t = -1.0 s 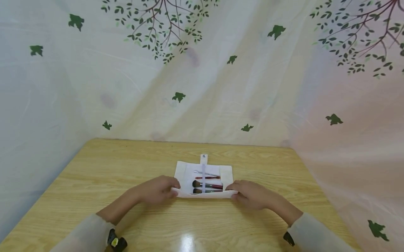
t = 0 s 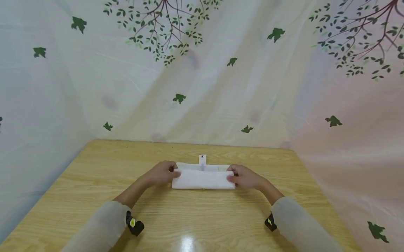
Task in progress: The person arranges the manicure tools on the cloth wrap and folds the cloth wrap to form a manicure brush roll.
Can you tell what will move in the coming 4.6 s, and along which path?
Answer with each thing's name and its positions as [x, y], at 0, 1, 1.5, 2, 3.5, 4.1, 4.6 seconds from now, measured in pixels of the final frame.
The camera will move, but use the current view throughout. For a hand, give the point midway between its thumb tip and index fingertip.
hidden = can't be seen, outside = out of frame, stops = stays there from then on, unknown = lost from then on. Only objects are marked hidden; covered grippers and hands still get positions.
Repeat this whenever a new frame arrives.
left hand: [179, 174] [179, 175] [180, 175] [185, 178] [186, 186] [186, 176] [186, 166]
right hand: [228, 177] [229, 178] [226, 178] [223, 184] [224, 185] [224, 175] [224, 167]

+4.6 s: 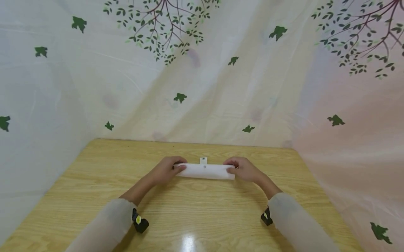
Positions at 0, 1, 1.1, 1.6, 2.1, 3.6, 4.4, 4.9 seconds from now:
left hand: [188, 165] [184, 166] [185, 166] [186, 165] [187, 167] [199, 173] stops
right hand: [226, 167] [225, 166] [225, 166] [226, 167] [226, 170] [211, 159] [206, 160] [207, 164]

